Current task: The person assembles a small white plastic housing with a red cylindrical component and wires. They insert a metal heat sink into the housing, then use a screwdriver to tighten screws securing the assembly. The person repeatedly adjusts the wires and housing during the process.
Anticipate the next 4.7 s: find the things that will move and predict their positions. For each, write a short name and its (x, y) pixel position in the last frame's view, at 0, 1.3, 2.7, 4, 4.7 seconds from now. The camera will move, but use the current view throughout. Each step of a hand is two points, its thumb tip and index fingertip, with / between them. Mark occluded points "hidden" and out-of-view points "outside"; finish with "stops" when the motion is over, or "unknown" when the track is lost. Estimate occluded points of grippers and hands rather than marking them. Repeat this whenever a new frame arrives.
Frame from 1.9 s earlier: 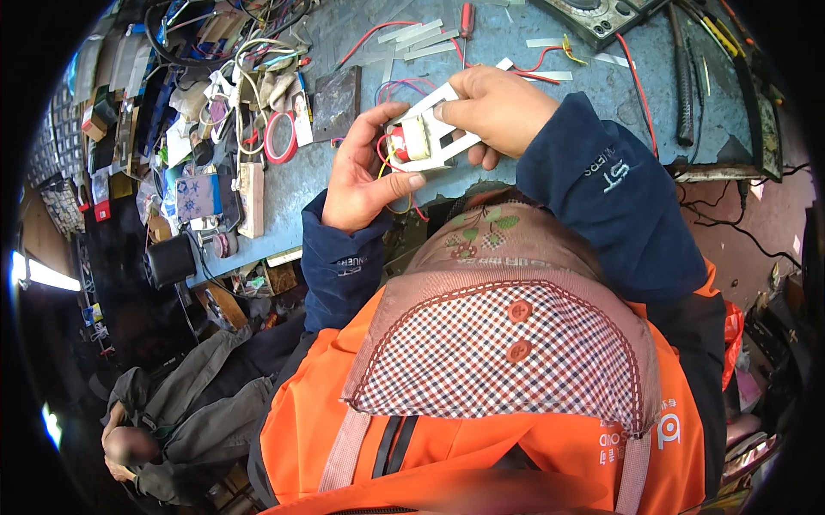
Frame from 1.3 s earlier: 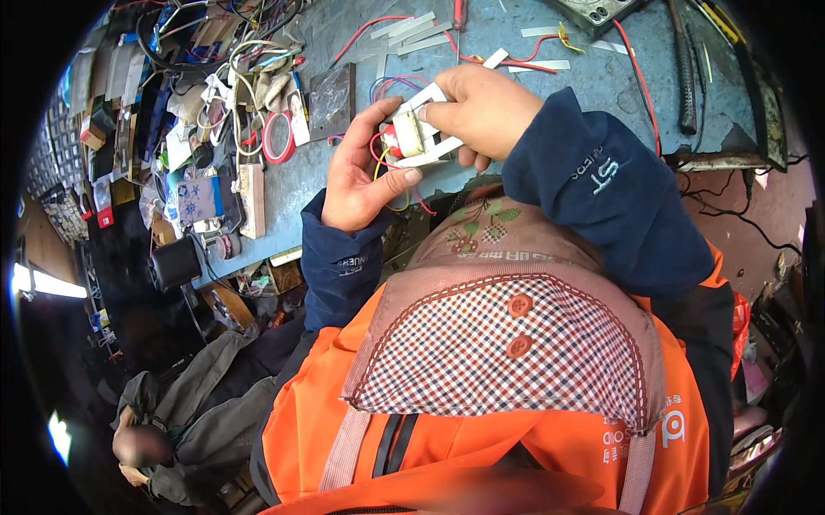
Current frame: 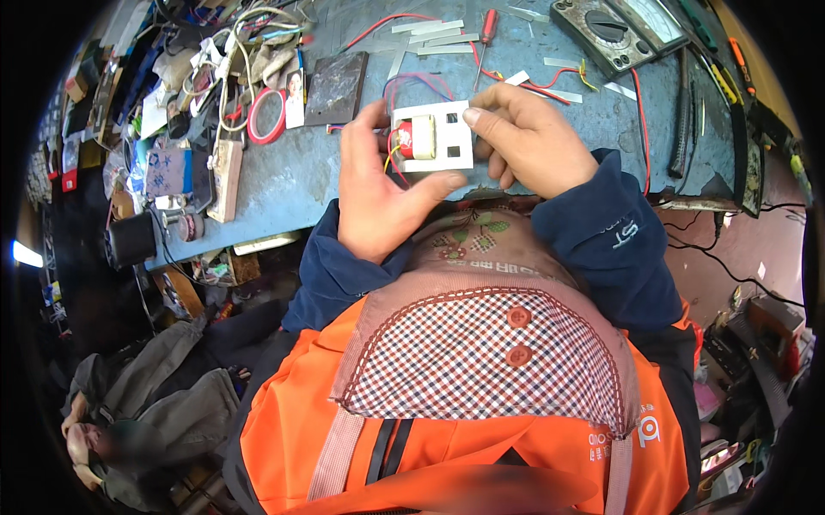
small transformer with colored wires: (423, 138) (426, 138) (423, 123) (403, 109) (419, 82)
left hand: (463, 182)/(383, 101) (427, 181)/(394, 101) (411, 136)/(403, 115) (381, 119)/(383, 106) (399, 112)/(419, 111)
right hand: (459, 116)/(462, 127) (452, 157)/(428, 98) (455, 147)/(459, 112) (461, 135)/(464, 101) (422, 124)/(423, 63)

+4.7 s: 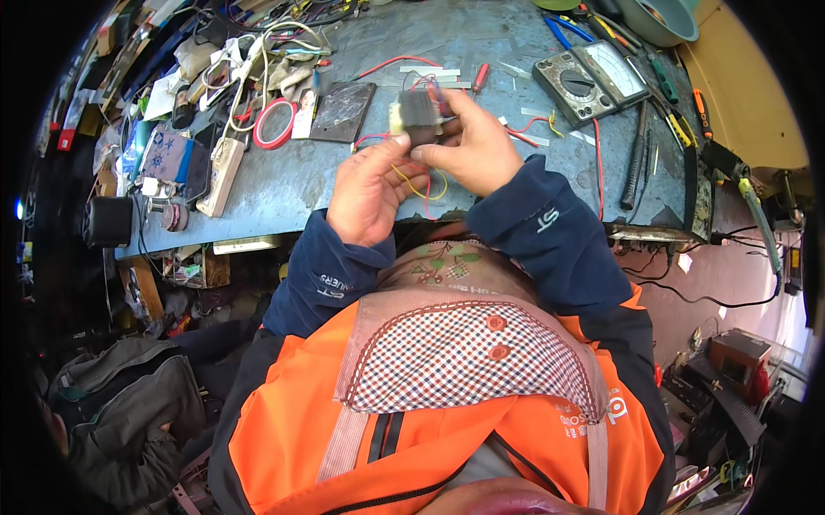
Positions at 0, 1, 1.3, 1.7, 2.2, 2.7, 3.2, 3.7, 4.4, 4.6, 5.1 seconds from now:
small transformer with colored wires: (416, 117) (408, 117) (359, 98) (410, 113) (410, 108) (408, 105) (420, 117) stops
thin metal lamination strip: hidden hidden hidden (455, 25) (509, 88) (454, 117) (454, 128) (439, 159) (439, 145) (439, 138) (460, 138)
left hand: (396, 140)/(412, 142) (408, 131)/(398, 102) (338, 99)/(367, 85) (422, 130)/(398, 100) (425, 119)/(400, 87) (419, 115)/(395, 84) (438, 151)/(409, 99) (414, 150)/(414, 145) (414, 153)/(411, 152) (413, 148)/(409, 147) (422, 147)/(397, 120)
right hand: (413, 153)/(421, 102) (444, 81)/(445, 61) (445, 81)/(451, 72) (469, 48)/(476, 43) (499, 87)/(501, 82) (437, 116)/(442, 113) (468, 135)/(472, 140) (441, 170)/(455, 164) (451, 161)/(456, 144) (459, 159)/(459, 147) (470, 154)/(483, 150)

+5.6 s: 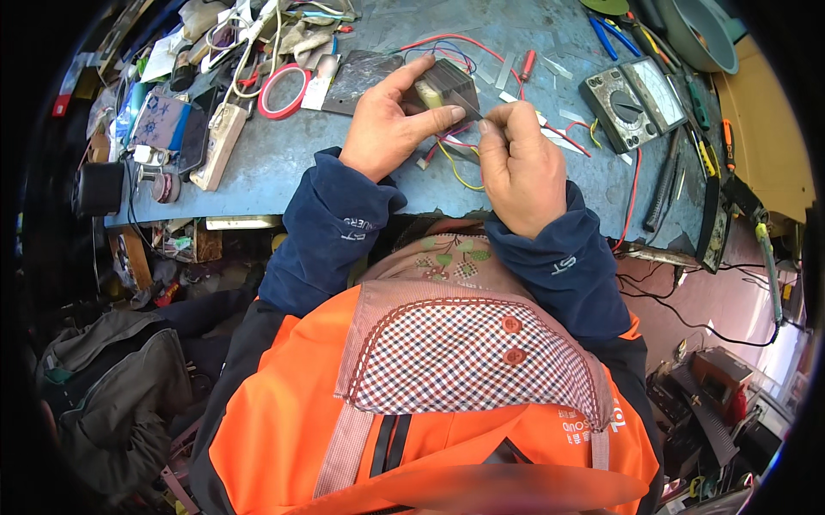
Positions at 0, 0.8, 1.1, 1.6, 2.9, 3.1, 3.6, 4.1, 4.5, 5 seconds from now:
small transformer with colored wires: (446, 93) (457, 99) (459, 106) (460, 107) (459, 105) (456, 104) (454, 98) (447, 88) (446, 90) (459, 101)
thin metal lamination strip: (474, 117) (464, 128) (468, 136) (461, 134) (469, 140) hidden hidden hidden hidden hidden
thin metal lamination strip: (469, 153) (469, 153) (469, 153) (469, 153) (469, 153) (470, 153) (474, 155) (489, 160) (502, 166) (498, 128)
left hand: (457, 115)/(434, 63) (462, 130)/(442, 70) (455, 112)/(439, 82) (448, 101)/(440, 87) (454, 107)/(439, 87) (447, 101)/(433, 82) (457, 125)/(442, 77) (442, 97)/(432, 62) (443, 98)/(432, 62) (453, 129)/(441, 78)
right hand: (480, 129)/(491, 123) (467, 142)/(482, 136) (470, 156)/(483, 143) (496, 138)/(492, 123) (473, 161)/(486, 144) (454, 138)/(483, 135) (491, 173)/(489, 155) (488, 177)/(493, 166) (500, 168)/(509, 159) (496, 149)/(498, 134)

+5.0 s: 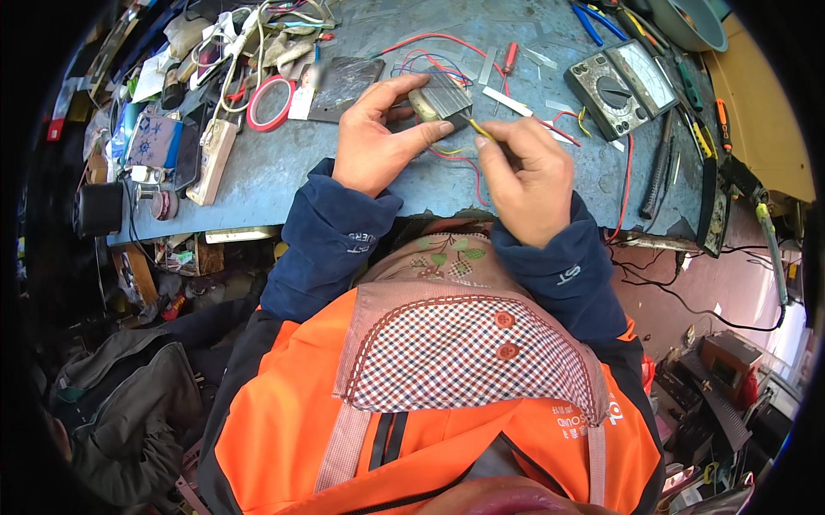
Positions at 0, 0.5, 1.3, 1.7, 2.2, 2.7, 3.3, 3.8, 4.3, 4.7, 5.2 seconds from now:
small transformer with colored wires: (441, 100) (440, 103) (440, 104) (440, 106) (438, 107) (438, 108) (436, 120) (428, 92) (427, 92) (441, 109) (440, 114)
thin metal lamination strip: (474, 126) (463, 132) (462, 132) (459, 134) (444, 132) hidden hidden hidden hidden hidden hidden
thin metal lamination strip: (508, 102) (508, 102) (508, 102) (508, 102) (508, 102) (508, 102) (494, 94) (447, 107) (440, 106) hidden hidden
left hand: (439, 128)/(423, 78) (441, 131)/(423, 81) (448, 134)/(428, 86) (447, 136)/(426, 86) (437, 113)/(419, 90) (406, 88)/(411, 88) (439, 138)/(423, 92) (418, 105)/(406, 70) (421, 106)/(408, 70) (438, 137)/(427, 89) (426, 107)/(416, 81)
right hand: (482, 145)/(483, 130) (467, 148)/(467, 137) (464, 153)/(467, 142) (461, 155)/(468, 148) (448, 154)/(456, 145) (452, 138)/(467, 140) (512, 110)/(519, 104) (461, 125)/(462, 116) (453, 124)/(455, 111) (447, 150)/(461, 147) (502, 129)/(505, 118)

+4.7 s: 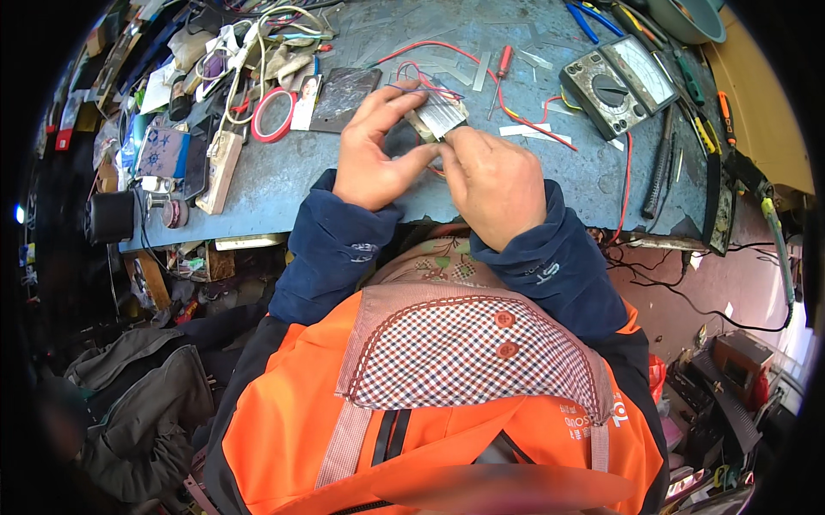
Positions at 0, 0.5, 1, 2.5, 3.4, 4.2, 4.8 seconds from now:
small transformer with colored wires: (437, 116) (437, 120) (436, 116) (425, 102) (434, 115) (436, 123) (442, 110)
thin metal lamination strip: (518, 130) (518, 130) (518, 130) (518, 130) hidden (537, 147) (538, 202)
red multimeter test lead: (441, 42) (441, 42) (479, 49) (479, 38) stops
left hand: (435, 144)/(423, 97) (422, 114)/(412, 88) (448, 147)/(420, 85) (421, 119)/(407, 79) (422, 116)/(412, 96) (443, 143)/(428, 92) (435, 122)/(429, 87)
right hand: (443, 157)/(457, 153) (497, 133)/(500, 122) (563, 115)/(561, 110) (455, 136)/(455, 115) (455, 154)/(463, 133) (548, 166)/(554, 158) (553, 227)/(550, 207)

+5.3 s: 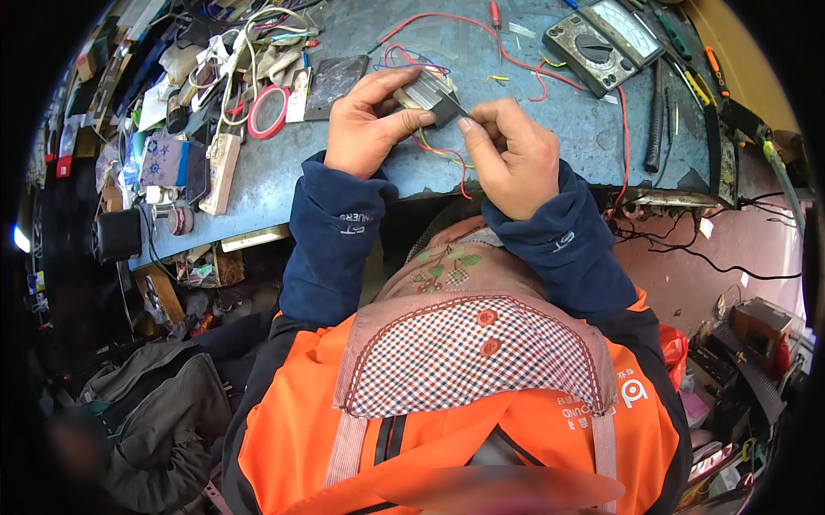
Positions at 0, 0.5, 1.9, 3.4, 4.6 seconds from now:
thin metal lamination strip: hidden hidden (486, 68) (473, 100) (459, 111)
left hand: (430, 119)/(419, 72) (434, 119)/(423, 73) (414, 88)/(412, 70) (456, 97)/(458, 88) (418, 94)/(416, 67)
right hand: (463, 124)/(472, 122) (461, 133)/(469, 130) (493, 90)/(499, 94) (489, 111)/(485, 95) (474, 127)/(475, 119)

